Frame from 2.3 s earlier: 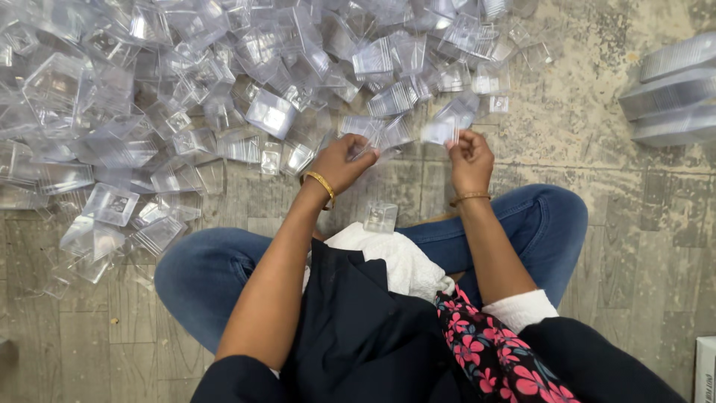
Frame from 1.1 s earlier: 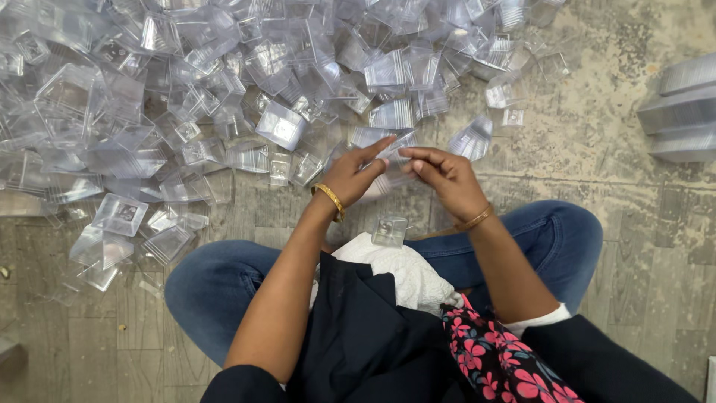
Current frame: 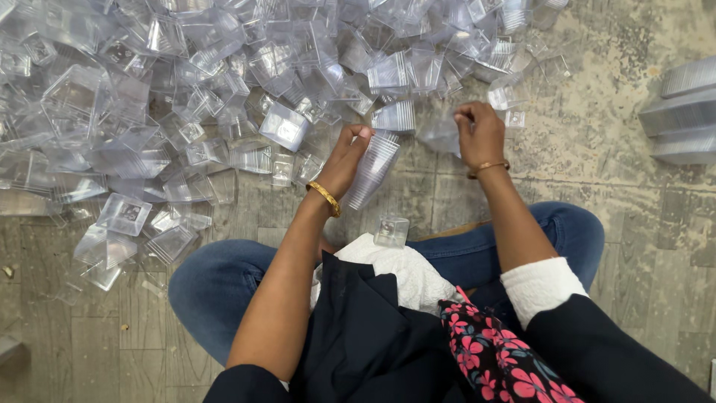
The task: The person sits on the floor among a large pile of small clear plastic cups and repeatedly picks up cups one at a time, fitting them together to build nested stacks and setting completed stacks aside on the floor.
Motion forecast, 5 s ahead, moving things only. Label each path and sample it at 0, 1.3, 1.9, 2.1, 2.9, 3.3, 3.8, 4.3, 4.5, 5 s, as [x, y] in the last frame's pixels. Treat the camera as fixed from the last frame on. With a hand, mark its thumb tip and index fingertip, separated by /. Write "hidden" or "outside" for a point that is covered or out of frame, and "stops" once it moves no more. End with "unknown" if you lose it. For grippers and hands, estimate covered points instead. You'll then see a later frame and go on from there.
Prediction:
stack of clear plastic cups: [373, 169] outside outside outside outside outside outside outside outside outside
short stack of clear cups: [444, 134] [491, 187] [491, 187] [491, 187] [491, 187] [491, 187] [527, 268] [505, 313] [508, 338] hidden
left hand: [367, 133]/[373, 132] [447, 309]/[436, 289] [425, 312]/[415, 291] [420, 314]/[409, 293] outside/[470, 363] [474, 306]/[454, 277] [438, 312]/[431, 287] [416, 369]/[409, 332] [435, 391]/[430, 340] outside/[478, 372]
right hand: [455, 112]/[456, 108] [469, 321]/[452, 292] [445, 321]/[431, 288] [452, 324]/[438, 293] outside/[526, 366] [502, 271]/[501, 259] [528, 275]/[539, 256] [532, 307]/[533, 304] [521, 335]/[519, 331] [487, 361]/[472, 356]

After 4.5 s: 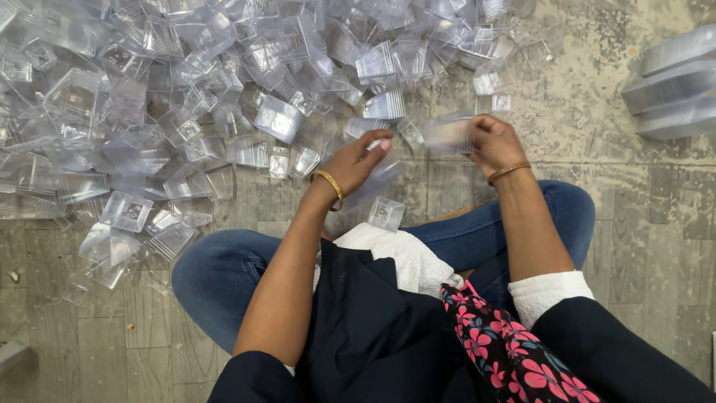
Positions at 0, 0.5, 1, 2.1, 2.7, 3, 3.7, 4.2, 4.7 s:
stack of clear plastic cups: [373, 184] [400, 180] [386, 176] [371, 149] [614, 92] outside outside stops
stack of clear plastic cups: [277, 119] [277, 119] [277, 119] [277, 119] [349, 60] [398, 2] [655, 12] outside outside
left hand: [387, 147]/[387, 132] [410, 152]/[419, 130] [388, 150]/[397, 128] [344, 108]/[395, 109] [351, 64]/[329, 23] [410, 24]/outside [648, 32]/outside outside outside
right hand: [459, 129]/[457, 126] [432, 146]/[422, 149] [418, 149]/[418, 145] [387, 224]/[435, 112] [702, 42]/[655, 56] outside [673, 42]/outside outside outside

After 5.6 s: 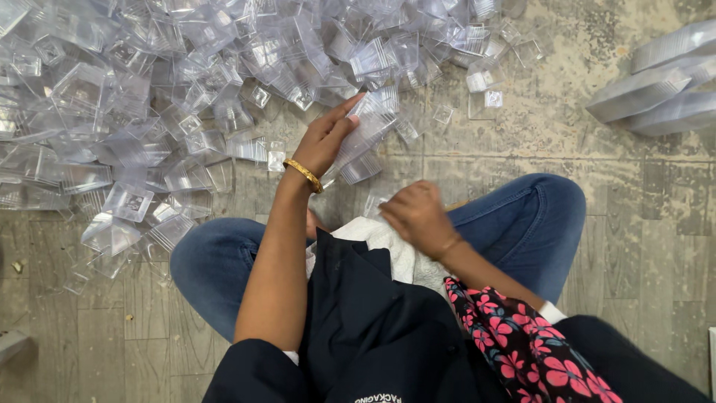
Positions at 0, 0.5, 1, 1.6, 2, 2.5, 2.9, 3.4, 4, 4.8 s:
stack of clear plastic cups: [364, 129] [310, 111] [329, 101] [340, 79] [341, 76] [325, 68] [296, 72] [295, 97] [300, 102] [292, 88]
left hand: [354, 120]/[362, 98] [331, 99]/[329, 82] [345, 92]/[341, 76] [353, 89]/[357, 59] [362, 83]/[363, 48] [338, 66]/[334, 42] [294, 43]/[292, 47] [317, 71]/[311, 76] [323, 79]/[313, 83] [312, 54]/[316, 65]
right hand: [385, 214]/[384, 205] [351, 115]/[347, 84] [381, 104]/[380, 73] [370, 111]/[394, 34] [404, 90]/[420, 25] outside [424, 61]/[427, 34] [393, 44]/[391, 37] [366, 108]/[375, 72] [410, 90]/[404, 91]

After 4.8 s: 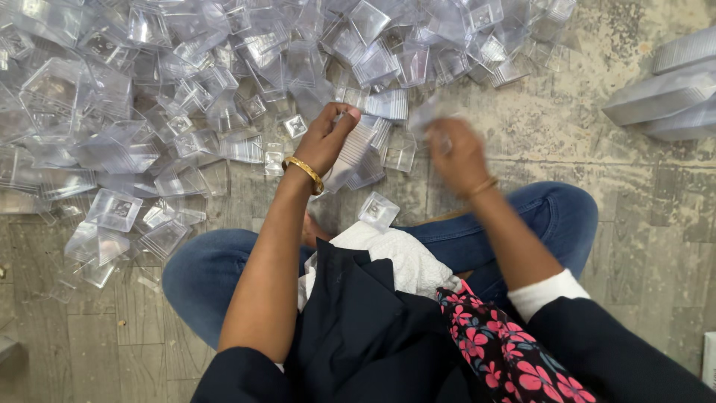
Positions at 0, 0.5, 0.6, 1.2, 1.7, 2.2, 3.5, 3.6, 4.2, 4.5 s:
stack of clear plastic cups: [348, 153] [376, 175] [371, 180] [358, 160] [375, 168] [383, 175] [649, 91] stops
stack of clear plastic cups: hidden hidden hidden hidden hidden hidden [352, 144] [359, 153] [374, 150] [377, 154]
left hand: [356, 114]/[355, 116] [390, 154]/[390, 131] [387, 148]/[391, 129] [364, 130]/[358, 126] [375, 131]/[389, 118] [365, 126]/[388, 120] [367, 151]/[359, 144] [377, 164]/[366, 151] [389, 164]/[381, 124] [385, 160]/[385, 137]
right hand: [432, 136]/[427, 135] [425, 138]/[409, 143] [424, 131]/[402, 140] [444, 124]/[446, 112] [438, 131]/[426, 107] [387, 213]/[397, 165] [433, 121]/[435, 111] [446, 126]/[445, 114] [413, 147]/[410, 134] [414, 159]/[421, 128]

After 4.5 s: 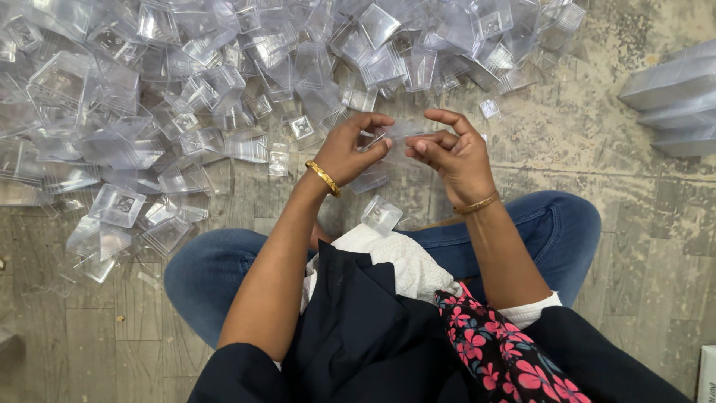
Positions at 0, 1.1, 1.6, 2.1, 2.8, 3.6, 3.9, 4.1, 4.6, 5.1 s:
stack of clear plastic cups: [380, 139] [388, 161] [328, 187] [282, 151] [351, 164] [354, 158] [354, 157] [355, 157] [361, 164] [360, 156]
small stack of clear cups: [383, 137] [383, 137] [383, 137] [383, 137] [383, 137] [406, 118] [408, 126] [405, 131] [393, 144] hidden
left hand: [388, 145]/[389, 121] [401, 174]/[399, 130] [347, 173]/[329, 128] [271, 121]/[275, 114] [366, 160]/[351, 134] [367, 141]/[358, 140] [366, 144]/[356, 140] [369, 146]/[362, 133] [370, 160]/[354, 153] [360, 135]/[355, 130]
right hand: [420, 144]/[427, 112] [416, 185]/[419, 150] [388, 186]/[400, 148] [308, 176]/[319, 157] [384, 168]/[376, 167] [417, 118]/[438, 102] [425, 135]/[426, 129] [422, 140]/[420, 135] [423, 149]/[419, 142] [418, 95]/[414, 87]

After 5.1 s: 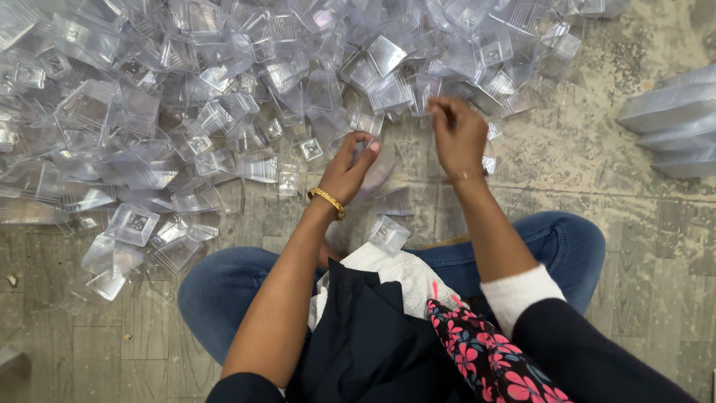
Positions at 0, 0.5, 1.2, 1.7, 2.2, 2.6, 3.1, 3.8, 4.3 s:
stack of clear plastic cups: [375, 170] [373, 180] [366, 172] [367, 179] [370, 177] [364, 184] [364, 185] [365, 187] [366, 192]
left hand: [375, 148]/[368, 144] [370, 144]/[367, 133] [359, 137]/[365, 132] [365, 145]/[367, 141] [366, 145]/[369, 139] [361, 145]/[362, 144] [360, 144]/[372, 146] [363, 147]/[371, 146] [371, 153]/[371, 147]
right hand: [434, 108]/[431, 100] [397, 148]/[389, 142] [391, 111]/[396, 81] [448, 102]/[450, 90] [416, 115]/[414, 109] [437, 113]/[433, 106] [407, 142]/[430, 133] [453, 139]/[455, 133] [463, 136]/[462, 134]

